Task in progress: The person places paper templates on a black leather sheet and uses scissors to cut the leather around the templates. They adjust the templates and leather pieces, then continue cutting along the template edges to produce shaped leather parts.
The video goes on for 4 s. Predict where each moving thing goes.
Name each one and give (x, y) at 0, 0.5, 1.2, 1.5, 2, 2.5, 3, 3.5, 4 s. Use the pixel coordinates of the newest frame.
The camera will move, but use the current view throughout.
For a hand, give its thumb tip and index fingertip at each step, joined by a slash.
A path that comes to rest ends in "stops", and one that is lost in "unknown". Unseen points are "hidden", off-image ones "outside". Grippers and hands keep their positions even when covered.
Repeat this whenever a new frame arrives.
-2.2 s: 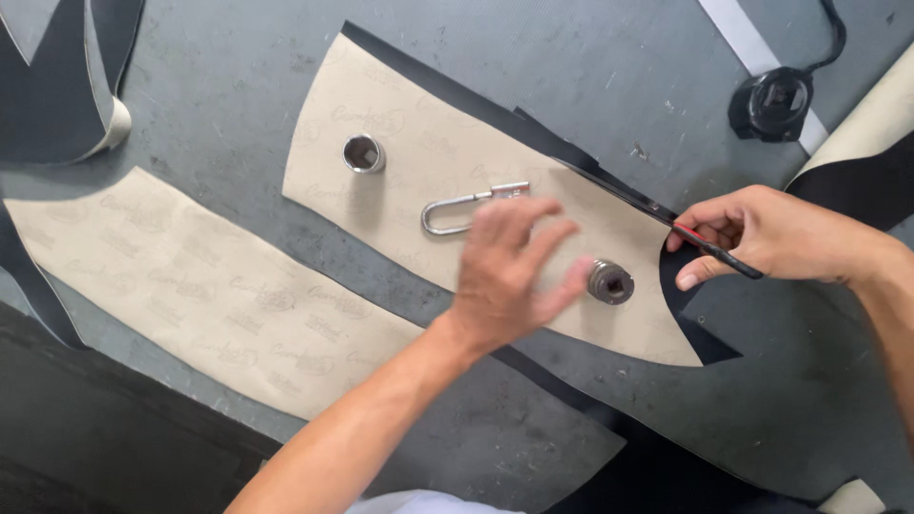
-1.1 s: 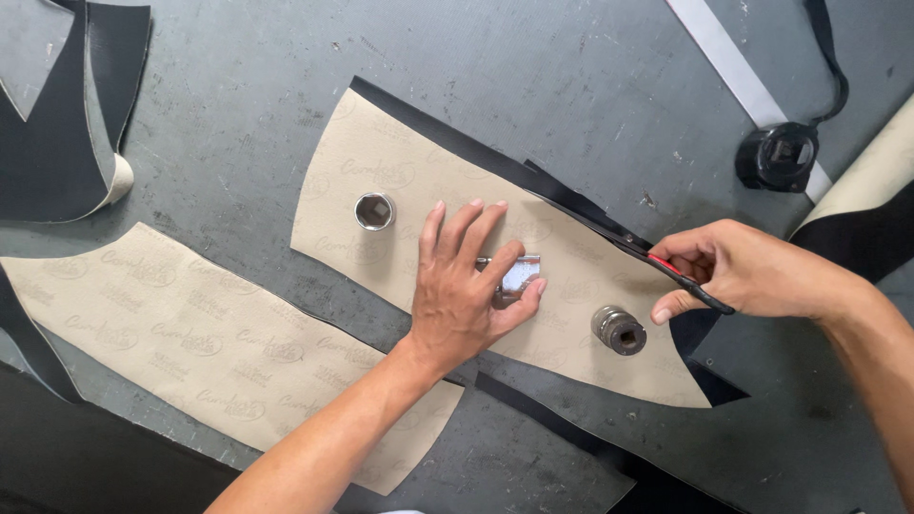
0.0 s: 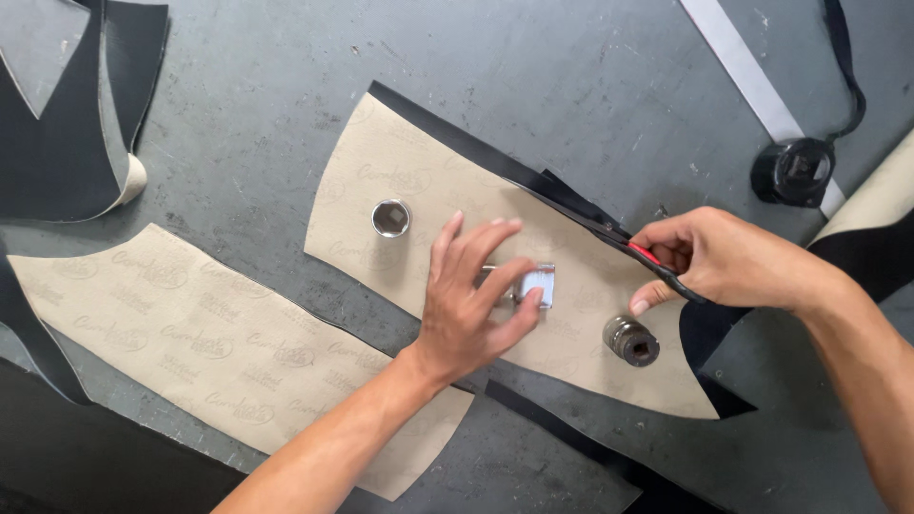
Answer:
scissors with red and black handles: (614, 237) (590, 226) (563, 213) (565, 214) (536, 203) (510, 196) (493, 183) (483, 174) (603, 140)
left hand: (540, 297)/(530, 266) (437, 204)/(415, 172) (436, 201)/(421, 160) (438, 203)/(424, 159) (436, 201)/(419, 154) (435, 201)/(407, 144) (435, 199)/(400, 140) (435, 197)/(396, 137) (439, 197)/(392, 129)
right hand: (630, 310)/(638, 280) (601, 299)/(632, 275) (568, 286)/(594, 263) (573, 286)/(596, 267) (544, 278)/(571, 256) (513, 273)/(543, 248) (495, 259)/(523, 232) (486, 252)/(517, 226) (575, 238)/(604, 215)

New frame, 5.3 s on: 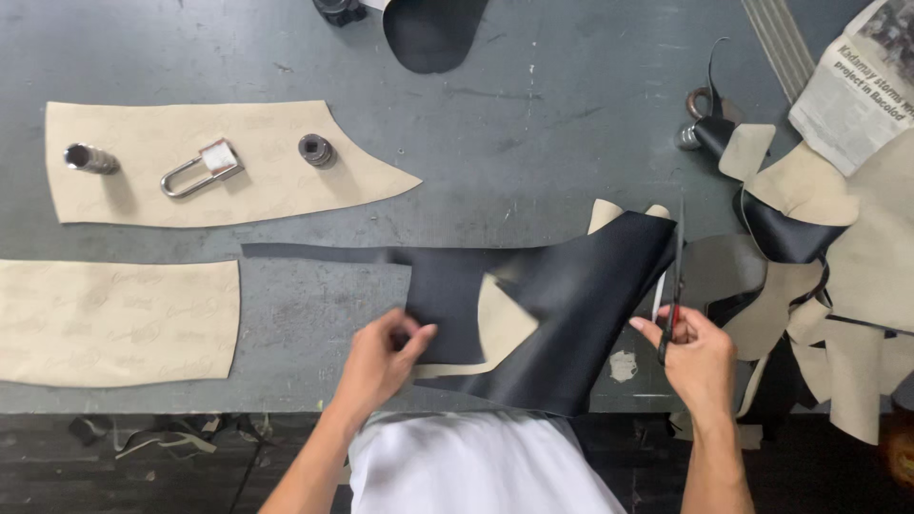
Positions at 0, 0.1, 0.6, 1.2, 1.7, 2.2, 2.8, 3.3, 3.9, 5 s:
scissors with red and black handles: (674, 293) (647, 270) (477, 213) (481, 209) (480, 211) (506, 176) (672, 265) (718, 323) stops
black leather sheet remnant: (550, 314) (531, 319) (511, 324) (511, 324) (511, 324) (511, 324) (546, 321) (465, 273) (401, 284) (424, 273)
left hand: (434, 329)/(417, 341) (401, 342)/(377, 336) (377, 474)/(370, 462) (394, 502)/(394, 484) (383, 504)/(379, 501) (319, 400)/(320, 391) (428, 294)/(407, 286) (272, 266)/(258, 266) (159, 308)/(147, 317) (482, 383)/(470, 330)
right hand: (636, 322)/(656, 315) (613, 307)/(635, 291) (479, 255)/(489, 203) (475, 246)/(489, 204) (476, 245)/(492, 204) (490, 217)/(518, 169) (639, 298)/(682, 272) (679, 360)/(736, 331) (623, 332)/(650, 299) (459, 260)/(463, 195)

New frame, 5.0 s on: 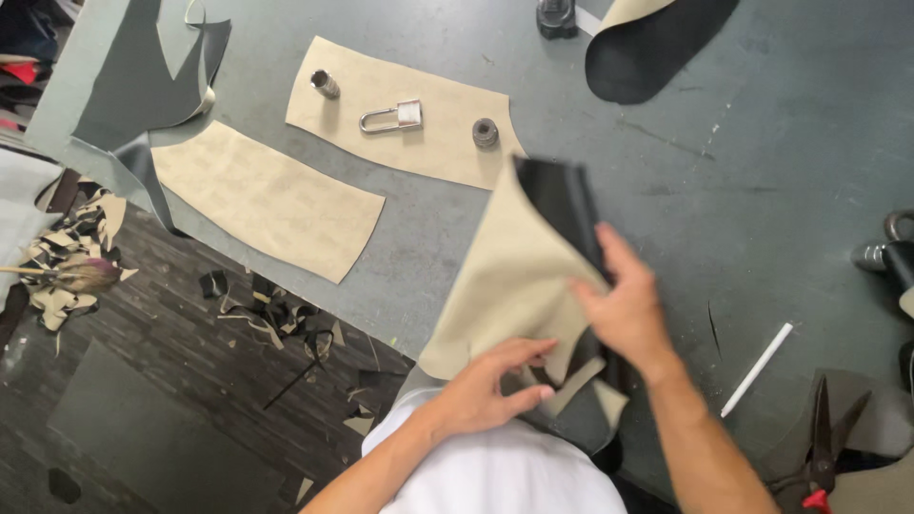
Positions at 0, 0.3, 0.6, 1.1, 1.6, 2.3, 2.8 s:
silver padlock: (393, 117) (393, 117) (393, 117) (395, 121) (541, 161) (657, 200) (634, 198)
shiny chrome socket: (324, 84) (324, 84) (324, 84) (327, 85) (447, 210) (530, 224) (530, 224)
dark metal socket: (486, 134) (486, 134) (486, 134) (519, 153) (557, 175) (650, 243) (633, 242)
beige template with matching leather piece: (403, 117) (403, 117) (403, 117) (403, 117) (403, 117) (397, 117) (332, 80)
black leather sheet remnant: (528, 278) (776, 107) (790, 111) stops
left hand: (543, 395)/(552, 343) (451, 290)/(457, 271) (354, 198)/(354, 179) (329, 81)/(302, 33) (438, 212)/(445, 181) (495, 158)/(511, 128) (191, 66)/(193, 46)
right hand: (570, 278)/(601, 222) (787, 153)/(856, 84) (516, 171)/(531, 118) (374, 125)/(370, 68) (522, 160)/(554, 132) (640, 238)/(711, 203) (521, 244)/(562, 213)

